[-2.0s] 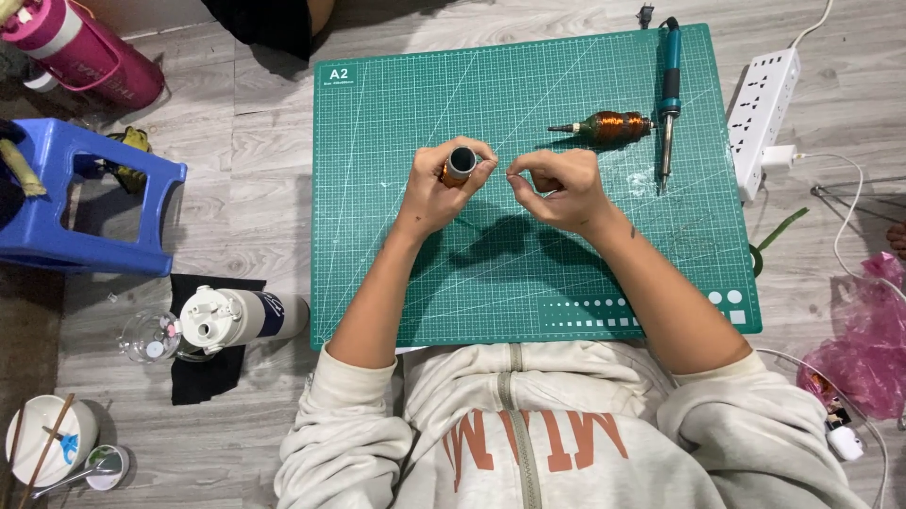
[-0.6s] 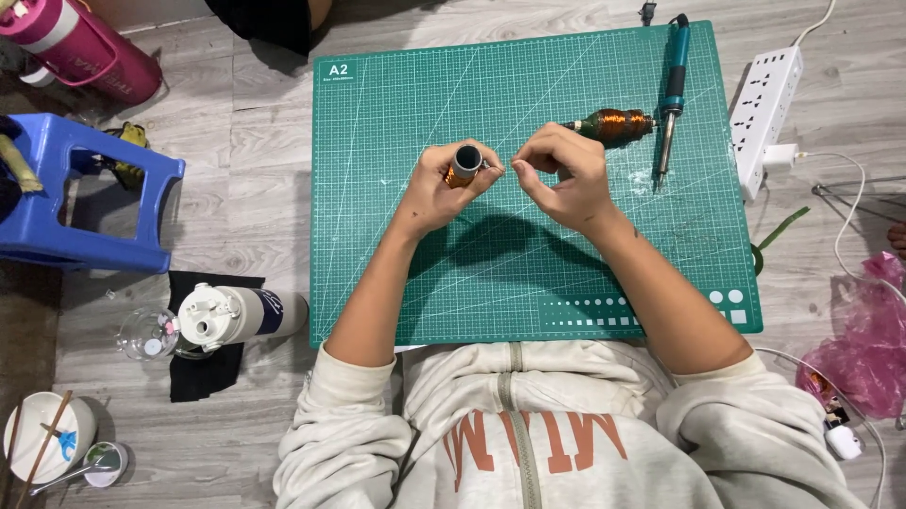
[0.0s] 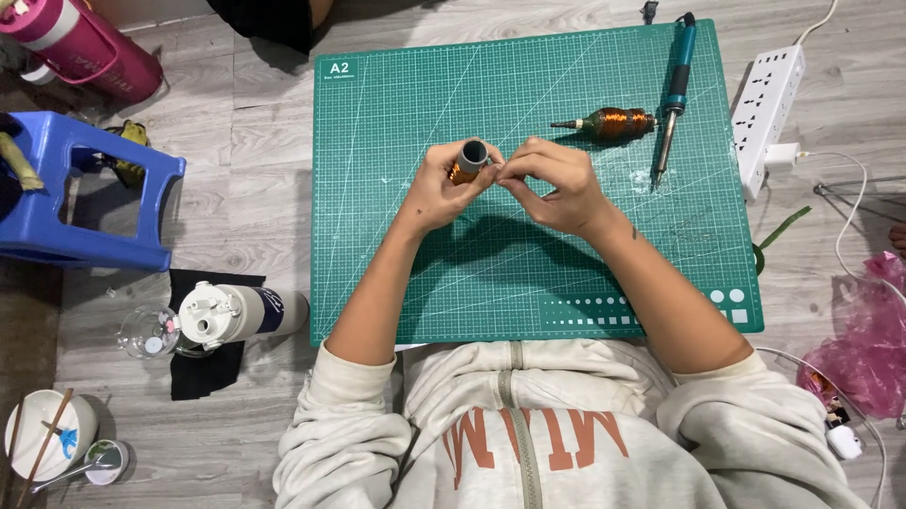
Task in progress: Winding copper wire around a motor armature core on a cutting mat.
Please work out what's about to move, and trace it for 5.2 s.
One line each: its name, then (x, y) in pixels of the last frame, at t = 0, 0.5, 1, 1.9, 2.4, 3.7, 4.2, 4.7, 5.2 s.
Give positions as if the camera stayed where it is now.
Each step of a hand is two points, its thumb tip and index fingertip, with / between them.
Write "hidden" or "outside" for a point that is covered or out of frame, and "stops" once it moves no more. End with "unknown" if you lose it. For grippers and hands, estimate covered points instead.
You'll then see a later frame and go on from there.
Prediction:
grey tube wound with copper wire: (467, 161) (440, 146) (465, 154) (459, 147) (459, 145) (474, 162) (490, 187) stops
left hand: (502, 167)/(507, 169) (477, 152)/(475, 148) (485, 167)/(487, 166) (478, 164)/(479, 158) (480, 165)/(481, 161) (485, 171)/(467, 154) (501, 197)/(492, 175) stops
right hand: (501, 169)/(500, 179) (513, 169)/(511, 164) (500, 172)/(507, 159) (495, 175)/(490, 142) (502, 162)/(488, 159) (499, 171)/(494, 172) (510, 167)/(503, 165) (504, 183)/(489, 187) (522, 162)/(510, 173)

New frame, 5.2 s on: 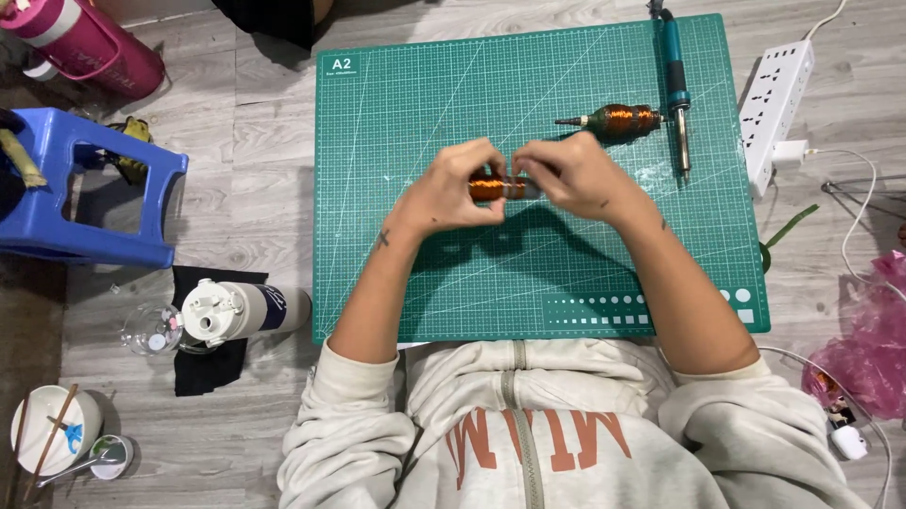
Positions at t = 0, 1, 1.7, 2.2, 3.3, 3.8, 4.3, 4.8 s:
grey tube wound with copper wire: (498, 188) (510, 198) (512, 207) (492, 196) (472, 172) (470, 169) (487, 198) (490, 203)
left hand: (505, 200)/(499, 174) (513, 211)/(512, 185) (512, 224)/(515, 194) (498, 209)/(489, 184) (475, 183)/(466, 160) (477, 185)/(468, 159) (490, 214)/(490, 184) (490, 219)/(492, 193)
right hand: (528, 159)/(515, 170) (526, 165)/(508, 174) (531, 164)/(519, 177) (524, 165)/(501, 166) (517, 208)/(503, 212) (505, 215)/(486, 218) (505, 184)/(499, 192) (518, 162)/(521, 176)

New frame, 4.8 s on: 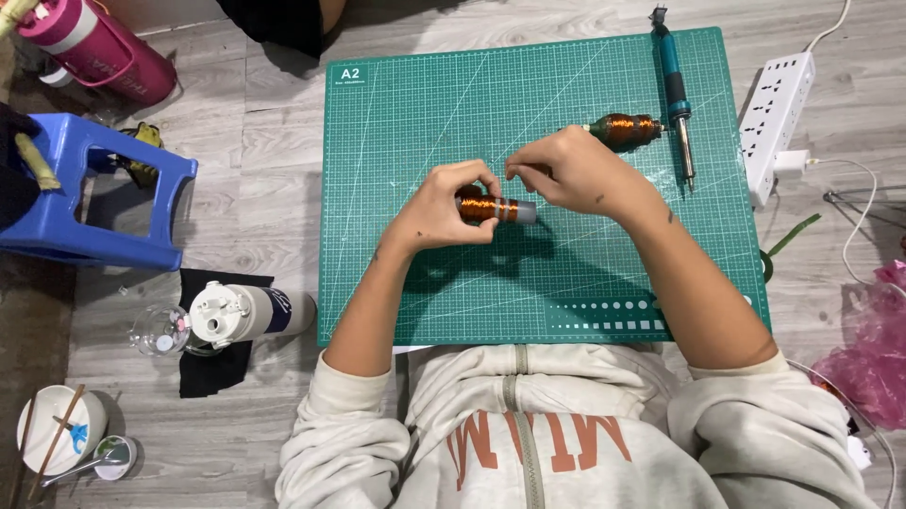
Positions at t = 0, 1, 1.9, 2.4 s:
grey tube wound with copper wire: (494, 208) (468, 168) (456, 153) (422, 125)
left hand: (494, 224)/(496, 198) (475, 179)/(465, 159) (451, 161)/(462, 147) (417, 135)/(421, 123)
right hand: (522, 169)/(524, 182) (502, 207)/(508, 214) (517, 184)/(501, 192) (528, 197)/(514, 195)

